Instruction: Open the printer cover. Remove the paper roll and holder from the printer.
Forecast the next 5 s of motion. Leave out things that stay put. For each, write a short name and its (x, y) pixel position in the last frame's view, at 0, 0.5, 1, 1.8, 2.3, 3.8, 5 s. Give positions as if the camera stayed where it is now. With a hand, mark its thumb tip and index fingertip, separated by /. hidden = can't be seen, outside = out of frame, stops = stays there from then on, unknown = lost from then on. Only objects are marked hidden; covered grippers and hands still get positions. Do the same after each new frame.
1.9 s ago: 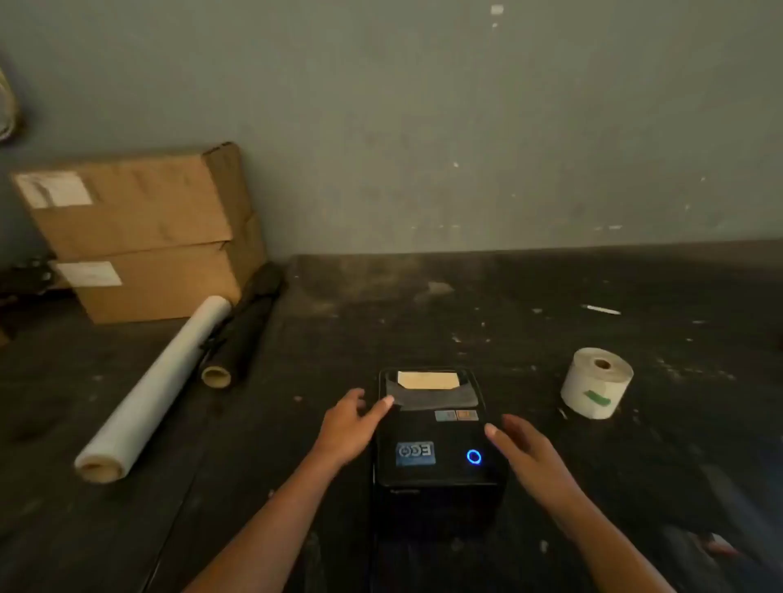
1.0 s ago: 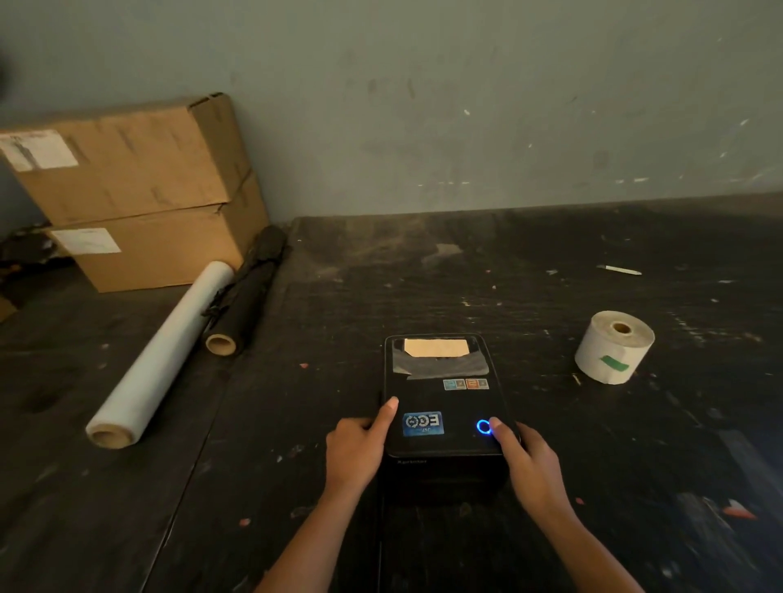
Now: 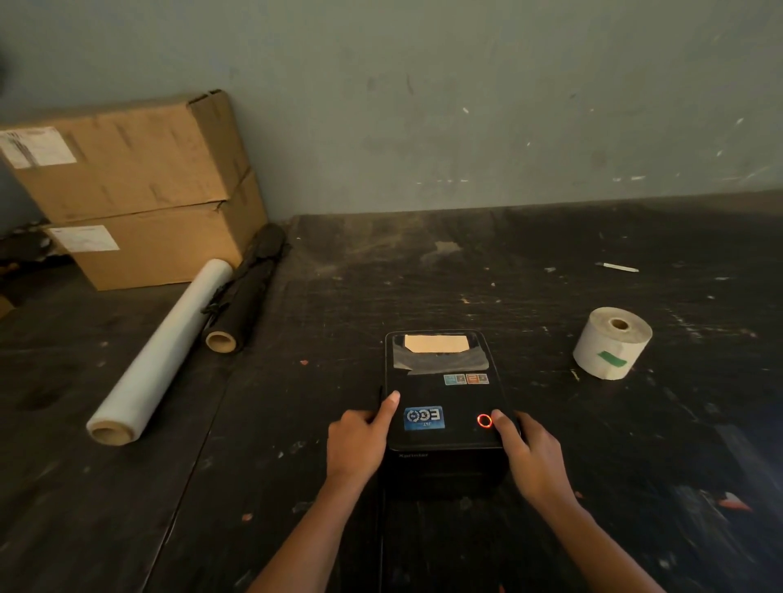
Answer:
black printer cover: (443, 390) (443, 389) (441, 382) (447, 325) (440, 286) stops
left hand: (396, 392)/(392, 436) (394, 386)/(396, 422) (374, 382)/(378, 398) (417, 292)/(381, 286) (415, 244)/(402, 267) (411, 370)/(402, 358) (416, 350)/(418, 347)
right hand: (493, 409)/(501, 409) (491, 405)/(506, 401) (480, 386)/(491, 398) (470, 314)/(503, 288) (464, 268)/(484, 258) (462, 389)/(477, 360) (483, 369)/(482, 343)

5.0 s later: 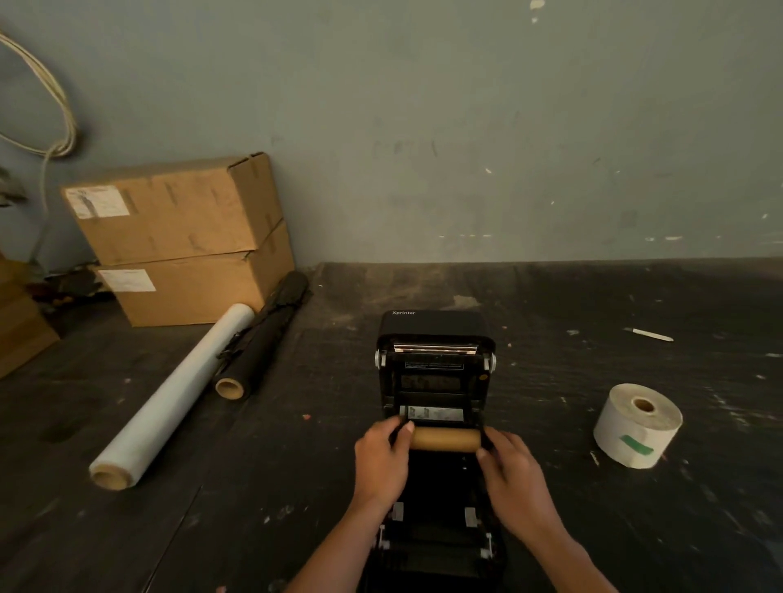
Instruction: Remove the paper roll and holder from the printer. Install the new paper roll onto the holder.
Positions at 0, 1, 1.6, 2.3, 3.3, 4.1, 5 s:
empty brown cardboard core: (445, 440) (621, 535) (621, 538) (624, 503) (608, 528) (606, 530) (601, 535)
black roll holder spindle: (483, 440) (674, 542) (667, 533) (671, 506) (681, 557) (674, 558) (681, 549)
black holder end plate: (407, 434) (578, 533) (544, 524) hidden hidden hidden hidden
green tape strip: (636, 445) (636, 445) (636, 445) (636, 445) (636, 445) (636, 445) (649, 424)
left hand: (409, 421)/(414, 417) (583, 526)/(577, 518) (555, 533)/(527, 503) (599, 501)/(588, 490) (597, 533)/(582, 514) (610, 540)/(570, 495) (615, 413)/(613, 409)
right hand: (479, 450)/(481, 419) (672, 540)/(657, 521) (663, 532)/(651, 519) (663, 500)/(651, 485) (712, 536)/(702, 527) (697, 528)/(695, 522) (633, 434)/(632, 406)

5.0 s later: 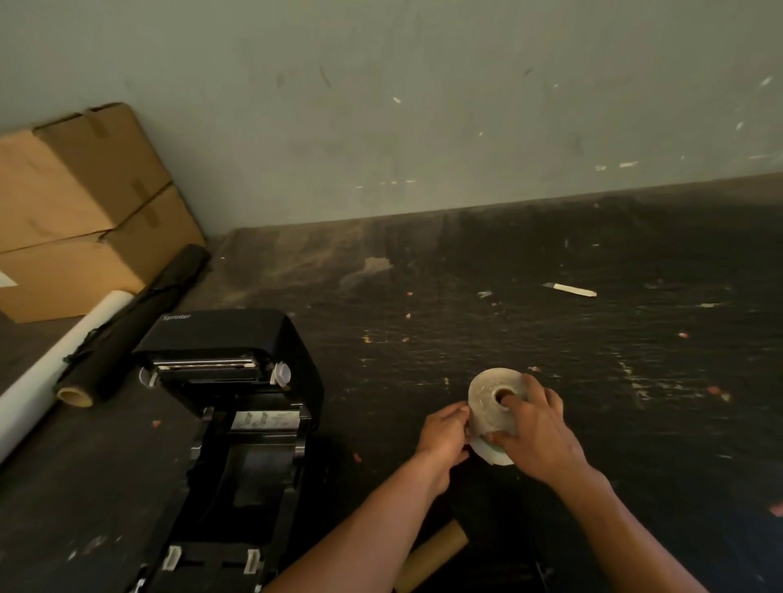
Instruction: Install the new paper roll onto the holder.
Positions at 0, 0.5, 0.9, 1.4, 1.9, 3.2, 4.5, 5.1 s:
black roll holder spindle: (511, 575) (511, 575) (511, 575) (511, 575) (511, 575) (511, 575) (492, 583) (519, 474)
white paper roll: (498, 415) (471, 424) (442, 450) (428, 466) (426, 471) (420, 484) (393, 511) (385, 487)
green tape strip: (484, 429) (479, 420) (443, 437) (439, 456) (440, 466) (541, 508) stops
left hand: (469, 409)/(475, 401) (454, 411)/(444, 387) (420, 448)/(420, 424) (413, 462)/(401, 426) (413, 461)/(401, 436) (397, 480)/(390, 466) (376, 526)/(369, 494) (352, 510)/(360, 472)
right hand: (486, 434)/(498, 396) (501, 426)/(494, 419) (478, 422)/(498, 387) (449, 457)/(441, 418) (449, 452)/(443, 452) (529, 441)/(536, 436) (506, 554)/(533, 567) (556, 453)/(564, 441)

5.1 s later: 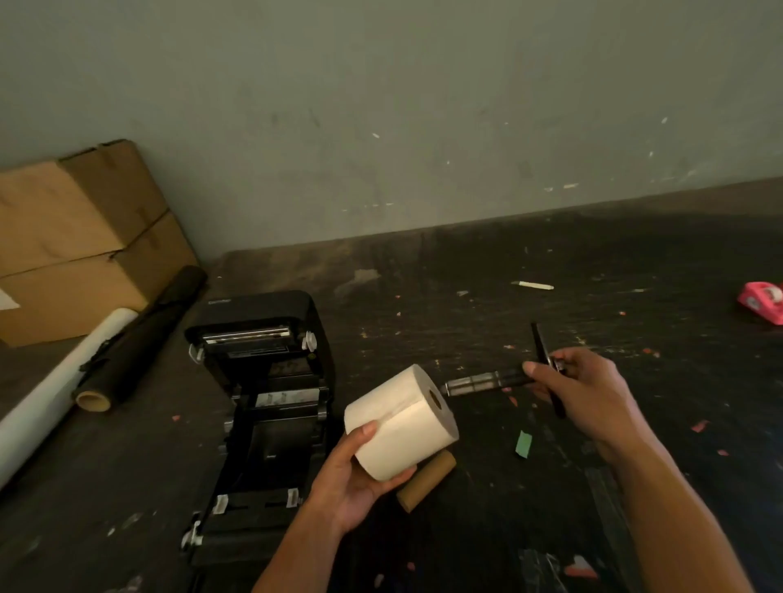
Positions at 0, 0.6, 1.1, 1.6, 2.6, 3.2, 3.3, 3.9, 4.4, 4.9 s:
black roll holder spindle: (502, 379) (450, 395) (408, 428) (429, 454) (429, 453) (426, 449) (422, 444) (335, 410) (325, 413) (313, 417)
black holder end plate: hidden hidden hidden hidden hidden (392, 469) (388, 441) (304, 419) (268, 417) (208, 439)
white paper roll: (401, 422) (373, 433) (360, 446) (366, 461) (480, 468) (475, 463) (472, 458) (387, 415) (329, 413) (261, 426)
left hand: (380, 430)/(379, 416) (344, 454)/(353, 418) (328, 472)/(357, 428) (350, 484)/(357, 420) (388, 511)/(374, 484) (392, 473)/(399, 459) (384, 447)/(393, 434) (298, 399)/(321, 386) (258, 406)/(271, 383) (211, 427)/(233, 416)
right hand: (526, 365)/(531, 360) (462, 373)/(475, 365) (409, 405)/(409, 405) (371, 445)/(426, 422) (498, 456)/(501, 455) (492, 451)/(497, 450) (491, 447)/(497, 444) (399, 402)/(420, 396) (320, 402)/(364, 396) (250, 422)/(316, 387)

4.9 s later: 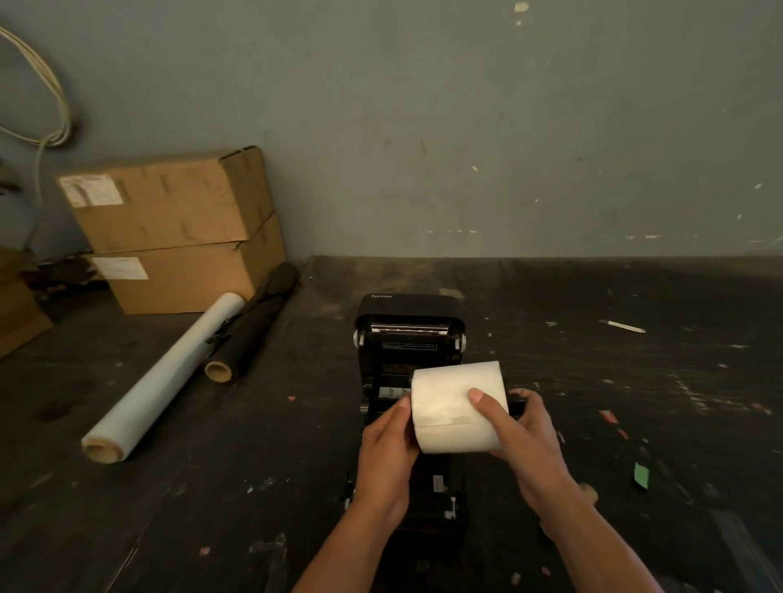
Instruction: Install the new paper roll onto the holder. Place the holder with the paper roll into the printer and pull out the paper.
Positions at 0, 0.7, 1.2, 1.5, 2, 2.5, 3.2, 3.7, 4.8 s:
black roll holder spindle: (515, 405) (412, 407) (431, 392) (447, 389) (437, 402) (439, 414) (438, 415) (439, 421) (443, 419)
black holder end plate: (410, 411) (384, 396) (367, 386) (358, 381) (362, 398) (368, 414) stops
white paper roll: (459, 407) (384, 429) (398, 394) (412, 382) (405, 404) (408, 419) (407, 421) stops
left hand: (410, 401)/(429, 395) (356, 440)/(361, 433) (362, 370)/(380, 380) (388, 386)/(389, 365) (389, 401)/(386, 385) (393, 419)/(386, 404) (392, 423)/(384, 403) (392, 425)/(385, 406) (386, 448)/(377, 436)
right hand: (475, 398)/(496, 382) (425, 417)/(414, 397) (448, 389)/(439, 376) (462, 377)/(455, 367) (447, 401)/(444, 395) (445, 420)/(448, 412) (445, 418)/(447, 412) (447, 426)/(449, 417) (427, 443)/(435, 427)

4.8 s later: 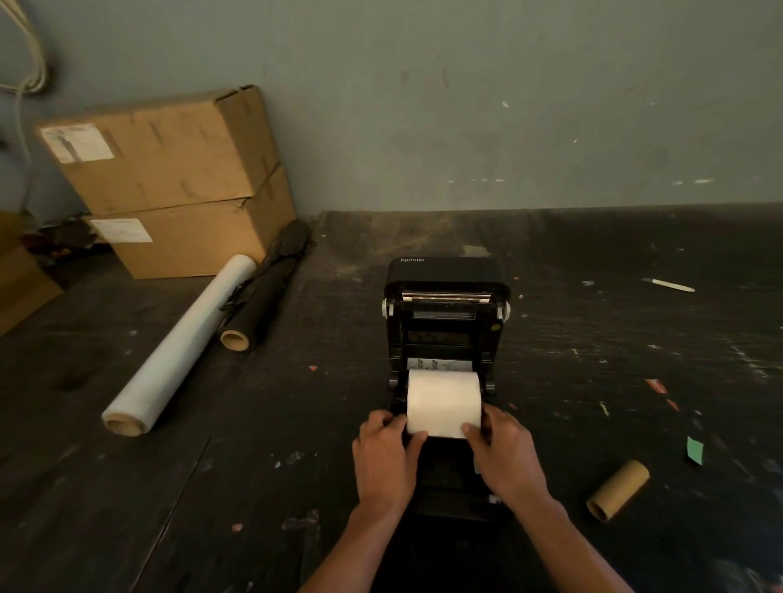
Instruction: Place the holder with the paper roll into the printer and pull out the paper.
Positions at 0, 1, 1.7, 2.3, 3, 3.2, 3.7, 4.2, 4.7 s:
left hand: (421, 428)/(410, 413) (422, 429)/(418, 430) (413, 438)/(410, 438) (417, 441)/(414, 442) (416, 442)/(410, 441) (414, 442)/(408, 439) (414, 444)/(408, 439) stops
right hand: (466, 422)/(473, 404) (475, 436)/(474, 429) (473, 446)/(473, 458) (470, 447)/(475, 460) (469, 448)/(476, 457) (472, 444)/(476, 444) (456, 462)/(450, 452) (445, 457)/(445, 454) (452, 464)/(448, 450)

